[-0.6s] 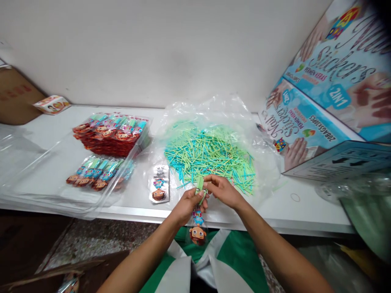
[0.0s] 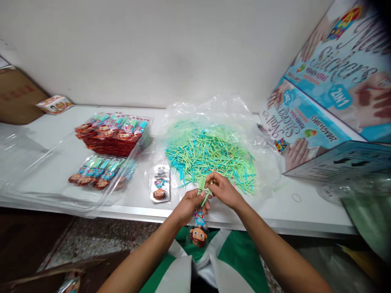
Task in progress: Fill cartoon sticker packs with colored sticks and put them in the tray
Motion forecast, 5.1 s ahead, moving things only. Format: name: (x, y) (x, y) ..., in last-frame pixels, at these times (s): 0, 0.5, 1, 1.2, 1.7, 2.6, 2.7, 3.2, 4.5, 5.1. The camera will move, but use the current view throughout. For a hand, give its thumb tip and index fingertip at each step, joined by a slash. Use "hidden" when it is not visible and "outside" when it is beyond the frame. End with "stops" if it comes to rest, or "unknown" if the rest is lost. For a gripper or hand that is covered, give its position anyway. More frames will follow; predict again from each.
cartoon sticker pack: (199, 221) (199, 221) (198, 222) (198, 222) (197, 222) (195, 199) (194, 199) (197, 192) hidden (81, 171)
bunch of green sticks: (202, 186) (201, 188) (201, 189) (202, 189) (201, 189) (194, 187) (194, 186) (197, 186) hidden hidden
left hand: (206, 192)/(211, 198) (206, 193)/(211, 199) (207, 194)/(213, 200) (207, 194)/(213, 200) (206, 194)/(211, 200) (200, 195)/(199, 182) (200, 195)/(199, 183) (200, 195)/(200, 187) unknown
right hand: (208, 186)/(205, 182) (207, 186)/(207, 186) (205, 184)/(205, 186) (208, 186)/(206, 185) (205, 185)/(204, 186) (204, 189)/(204, 169) (204, 189)/(200, 173) (209, 184)/(203, 178) (201, 184)/(197, 181) (206, 186)/(201, 183)

